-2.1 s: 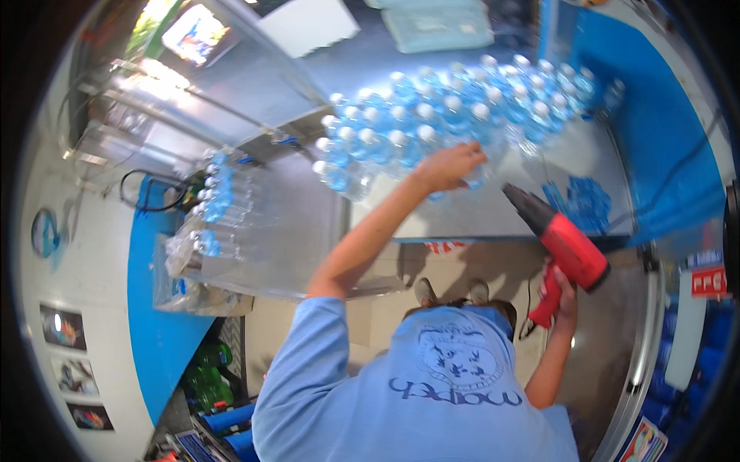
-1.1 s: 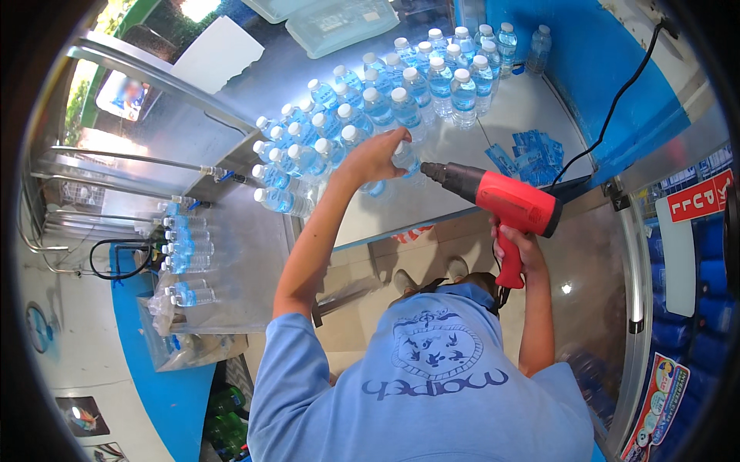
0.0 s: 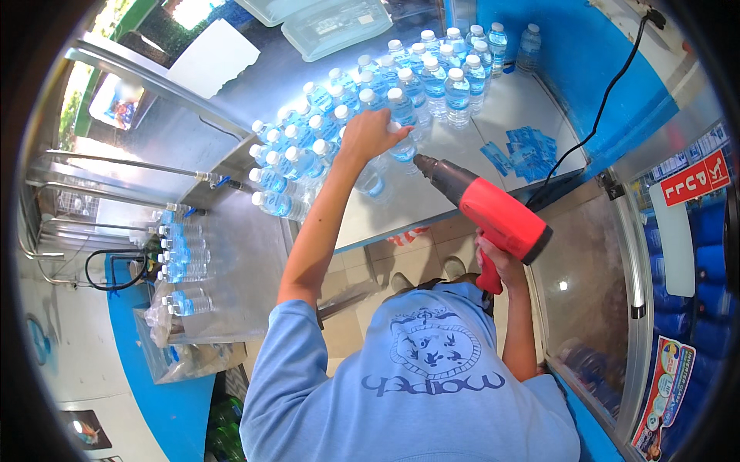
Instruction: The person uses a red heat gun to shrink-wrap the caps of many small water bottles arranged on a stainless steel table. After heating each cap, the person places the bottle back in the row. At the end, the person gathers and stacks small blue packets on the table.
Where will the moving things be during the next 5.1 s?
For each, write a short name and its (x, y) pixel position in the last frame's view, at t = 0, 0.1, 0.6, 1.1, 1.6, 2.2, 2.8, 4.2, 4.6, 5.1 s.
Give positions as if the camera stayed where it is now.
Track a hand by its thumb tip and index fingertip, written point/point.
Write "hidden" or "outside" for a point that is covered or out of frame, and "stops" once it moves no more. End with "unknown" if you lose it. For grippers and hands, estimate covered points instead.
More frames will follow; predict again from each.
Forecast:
red heat gun: (495, 214) (486, 211) (529, 226) (532, 202) (500, 198) (491, 212) (482, 206) (476, 234) (534, 228) (540, 216)
small water bottle with blue label: (400, 143) (400, 144) (436, 120) (423, 118) (402, 116) stops
small water bottle with blue label: (369, 181) (369, 181) (369, 181) (369, 181) (373, 183) (373, 183) (375, 182) (381, 176) (398, 142) (401, 127)
left hand: (412, 131)/(383, 129) (411, 132)/(385, 129) (438, 107)/(419, 97) (424, 130)/(405, 105) (378, 175)/(359, 161) (383, 195)/(365, 160) (382, 195)/(366, 163) (388, 160)/(364, 158) (406, 122)/(384, 116) (375, 127)/(343, 112)
right hand: (481, 241)/(478, 235) (473, 238)/(474, 237) (511, 247)/(508, 252) (519, 220)/(514, 216) (502, 223)/(491, 221) (488, 240)/(483, 235) (475, 239)/(469, 225) (469, 266)/(471, 263) (520, 255)/(517, 249) (528, 241)/(523, 229)

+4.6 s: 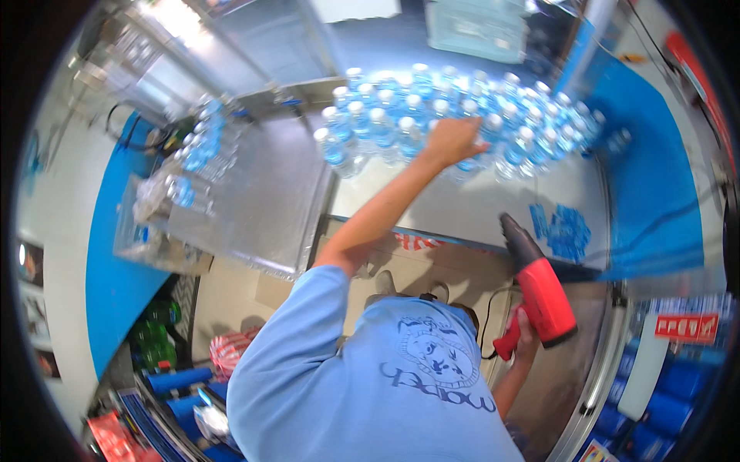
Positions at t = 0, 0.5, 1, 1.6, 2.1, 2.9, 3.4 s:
red heat gun: (542, 295) (552, 287) (558, 292) (536, 278) (533, 280) (551, 291) (562, 300)
small water bottle with blue label: (467, 159) (478, 141) stops
small water bottle with blue label: (191, 191) (191, 191) (191, 191) (194, 194) (195, 207) (352, 215) (460, 185)
small water bottle with blue label: (191, 200) (191, 200) (191, 200) (193, 199) (192, 211) (326, 189) hidden
left hand: (489, 148)/(472, 131) (466, 136)/(447, 107) (176, 185)/(163, 181) (183, 183)/(177, 178) (173, 199)/(171, 207) (330, 192)/(319, 194) (474, 168)/(455, 165)
right hand: (520, 310)/(519, 304) (532, 303)/(531, 290) (529, 290)/(531, 277) (507, 283)/(512, 269) (507, 291)/(507, 276) (525, 299)/(526, 287) (539, 312)/(539, 302)

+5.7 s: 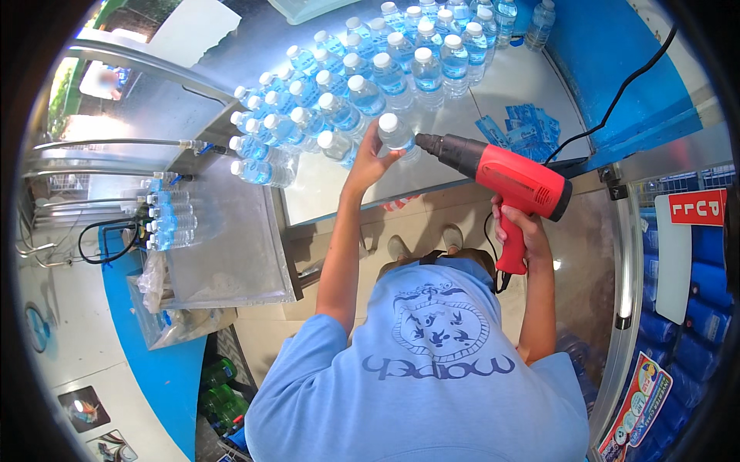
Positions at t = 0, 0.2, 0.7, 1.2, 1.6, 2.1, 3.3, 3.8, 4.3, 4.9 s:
red heat gun: (513, 179) (510, 182) (508, 207) (512, 218) (554, 248) (566, 251) (485, 228) (465, 184) (457, 176) (459, 193)
small water bottle with blue label: (397, 133) (399, 135) (409, 132) (416, 132) (523, 62) (509, 38) stops
left hand: (404, 150)/(389, 114) (401, 137)/(389, 105) (423, 116)/(395, 109) (430, 112)/(405, 107) (534, 38)/(508, 25) (525, 28)/(504, 11) (360, 160)/(333, 128) (357, 165)/(347, 132) (356, 165)/(346, 132) (355, 135)/(329, 134)
right hand: (504, 209)/(496, 201) (501, 212)/(495, 204) (493, 238)/(492, 226) (498, 246)/(495, 245) (536, 266)/(532, 258) (545, 265)/(544, 255) (471, 255)/(469, 244) (457, 219)/(451, 207) (453, 207)/(447, 199) (453, 226)/(450, 215)

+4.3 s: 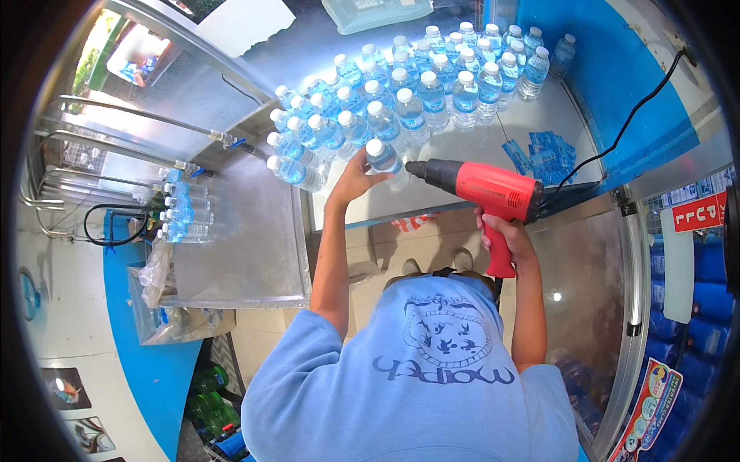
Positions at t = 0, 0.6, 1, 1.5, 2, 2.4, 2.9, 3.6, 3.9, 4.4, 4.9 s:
red heat gun: (490, 189) (491, 205) (480, 213) (571, 250) (576, 266) (580, 261) (578, 244) (549, 253) (541, 245) (538, 229) (551, 229)
small water bottle with blue label: (385, 161) (388, 158) (390, 160) (494, 121) (545, 79) (534, 78) hidden hidden hidden hidden (530, 82)
small water bottle with blue label: hidden hidden hidden hidden hidden hidden hidden (190, 218) (194, 216) (208, 232) (385, 190)
small water bottle with blue label: hidden hidden hidden hidden hidden hidden hidden (185, 228) (187, 229) (211, 258) (372, 215)
left hand: (392, 175)/(383, 143) (397, 145)/(371, 142) (398, 143)/(373, 142) (502, 102)/(476, 89) (552, 79)/(538, 55) (537, 80)/(531, 58) (482, 76)/(469, 56) (177, 216)/(169, 208) (180, 214)/(173, 208) (198, 232)/(190, 240) (371, 191)/(352, 187)
right hand: (486, 217)/(479, 212) (485, 235)/(481, 226) (474, 242)/(475, 241) (553, 270)/(549, 262) (560, 284)/(556, 275) (565, 277)/(561, 269) (570, 265)/(557, 254) (537, 264)/(525, 247) (528, 259)/(517, 245) (528, 254)/(514, 241) (543, 254)/(530, 245)

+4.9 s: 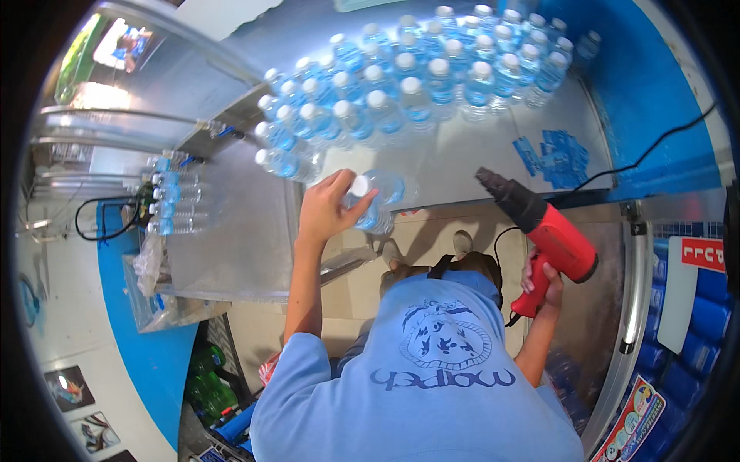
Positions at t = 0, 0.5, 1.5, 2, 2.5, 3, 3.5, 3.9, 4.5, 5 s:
red heat gun: (557, 239) (564, 241) (552, 209) (549, 211) (537, 210) (537, 225) (555, 248) (580, 261) (586, 262) (573, 234)
small water bottle with blue label: (384, 188) (440, 147) (444, 139) (441, 139) (444, 137) (451, 138) (481, 128) (603, 88) (570, 59) (573, 61)
small water bottle with blue label: (369, 215) (413, 169) (405, 168) stops
left hand: (368, 192)/(348, 188) (441, 146)/(419, 135) (442, 158)/(451, 118) (436, 153)/(448, 130) (437, 152)/(456, 123) (468, 129)/(432, 116) (496, 120)/(478, 105) (610, 68)/(591, 51) (577, 58)/(570, 38) (374, 167)/(380, 132)
right hand: (547, 265)/(533, 253) (554, 267)/(542, 258) (541, 241)/(535, 227) (537, 240)/(531, 229) (524, 238)/(521, 229) (518, 252)/(516, 242) (537, 268)/(533, 264) (562, 276)/(560, 269) (567, 277)/(567, 268) (561, 256)/(553, 245)

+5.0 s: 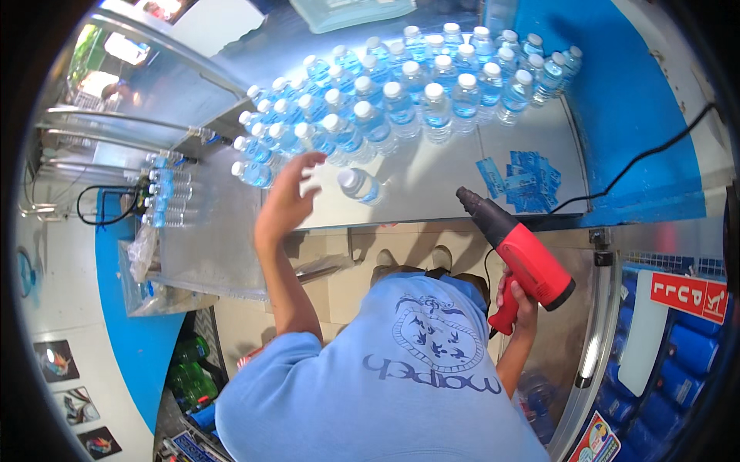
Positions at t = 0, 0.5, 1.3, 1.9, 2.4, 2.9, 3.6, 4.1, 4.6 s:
red heat gun: (530, 260) (485, 235) (471, 248) (466, 256) (501, 248) (508, 233) (510, 296) (475, 288) (497, 271)
small water bottle with blue label: (360, 185) (366, 185) (361, 183) (366, 182) (308, 184) (278, 166) (272, 161) stops
small water bottle with blue label: hidden hidden hidden hidden hidden hidden (175, 190) (173, 192) (194, 218)
small water bottle with blue label: hidden hidden hidden hidden hidden hidden (170, 204) (167, 206) (191, 242)
left hand: (324, 186)/(330, 154) (368, 205)/(361, 168) (361, 196)/(354, 158) (376, 168)/(352, 161) (306, 164)/(289, 171) (276, 146)/(261, 145) (161, 190)/(155, 182) (163, 188)/(157, 183) (181, 226)/(171, 219)
right hand: (512, 282)/(508, 270) (471, 269)/(467, 255) (453, 275)/(452, 264) (449, 284)/(450, 276) (481, 273)/(483, 269) (492, 260)/(494, 249) (480, 297)/(487, 286) (447, 297)/(456, 285) (466, 284)/(472, 268)

